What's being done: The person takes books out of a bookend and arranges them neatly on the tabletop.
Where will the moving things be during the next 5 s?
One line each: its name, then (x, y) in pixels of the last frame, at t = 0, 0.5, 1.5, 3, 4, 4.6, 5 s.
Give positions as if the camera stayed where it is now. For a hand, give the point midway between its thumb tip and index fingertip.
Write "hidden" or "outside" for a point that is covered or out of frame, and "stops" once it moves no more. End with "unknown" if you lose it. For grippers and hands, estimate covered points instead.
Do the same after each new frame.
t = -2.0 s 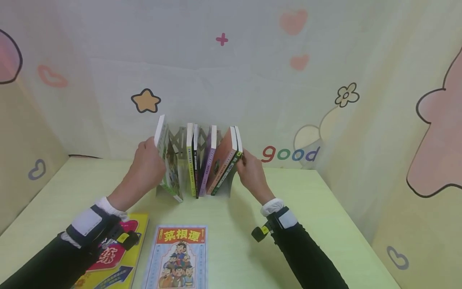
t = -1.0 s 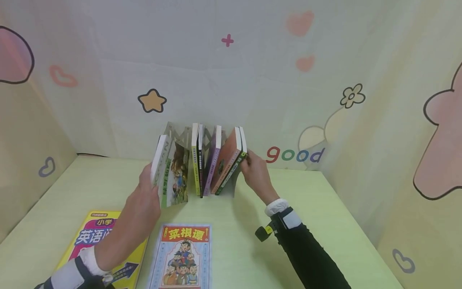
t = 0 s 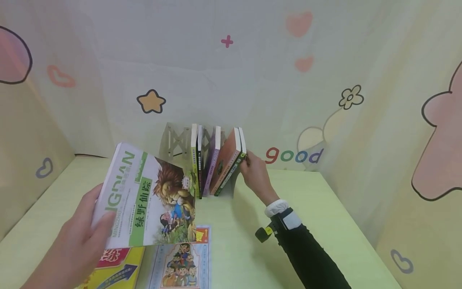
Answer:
white and green book with lion cover: (147, 199) (158, 212) (191, 229) (218, 235) (227, 233) (220, 221) (203, 232)
left hand: (126, 192) (135, 199) (169, 200) (205, 196) (193, 197) (175, 202) (173, 202)
right hand: (243, 154) (244, 154) (248, 168) (235, 221) (241, 214) (239, 205) (226, 212)

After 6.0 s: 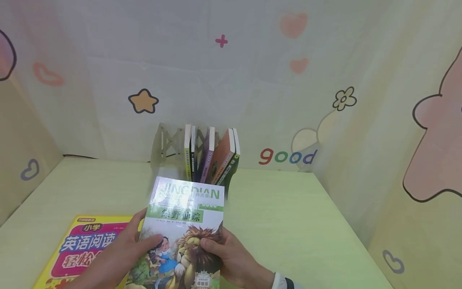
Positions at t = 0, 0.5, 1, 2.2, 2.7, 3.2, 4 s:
white and green book with lion cover: (179, 241) (175, 242) (167, 241) (108, 244) (84, 247) (78, 248) (88, 254)
left hand: (165, 214) (166, 217) (155, 216) (97, 228) (73, 232) (67, 233) (82, 237)
right hand: (204, 222) (201, 225) (204, 224) (245, 158) (239, 152) stops

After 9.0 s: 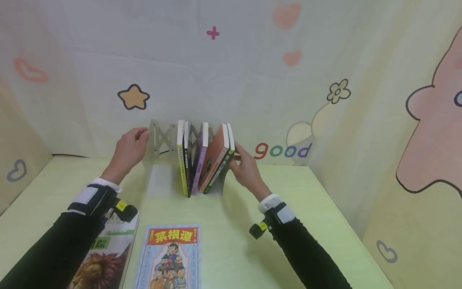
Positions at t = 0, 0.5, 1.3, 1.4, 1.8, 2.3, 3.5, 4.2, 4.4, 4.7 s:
green Diary of a Wimpy Kid book: (222, 164) (222, 164) (222, 164) (222, 164) (222, 162) (222, 162) (227, 164) (231, 172) (236, 179) (249, 187)
right hand: (232, 149) (232, 149) (230, 144) (229, 144) (227, 143) (228, 146) (240, 168) (244, 175) (252, 178) (267, 181)

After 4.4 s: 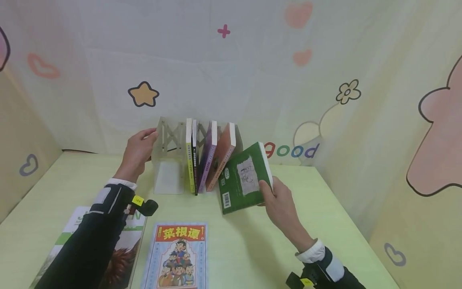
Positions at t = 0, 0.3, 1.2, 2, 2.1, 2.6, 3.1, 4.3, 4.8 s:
green Diary of a Wimpy Kid book: (244, 178) (257, 186) (252, 207) (231, 211) (228, 213) (211, 212) (196, 216) (185, 204) (174, 204)
left hand: (165, 131) (164, 131) (160, 131) (202, 179) (207, 187) (220, 217) (214, 222) (188, 203) (172, 191)
right hand: (260, 178) (275, 181) (278, 193) (257, 196) (254, 197) (236, 202) (223, 205) (209, 189) (221, 190)

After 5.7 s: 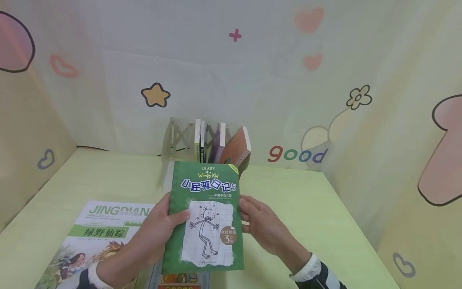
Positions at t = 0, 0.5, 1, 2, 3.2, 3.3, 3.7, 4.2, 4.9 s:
green Diary of a Wimpy Kid book: (204, 216) (218, 224) (226, 228) (241, 237) (274, 250) (275, 252) (275, 257) (267, 264) (266, 267)
left hand: (195, 197) (209, 203) (216, 206) (209, 206) (166, 136) (167, 133) (173, 131) stops
right hand: (236, 195) (236, 199) (239, 207) (252, 212) (282, 227) (283, 228) (283, 233) (279, 241) (277, 244)

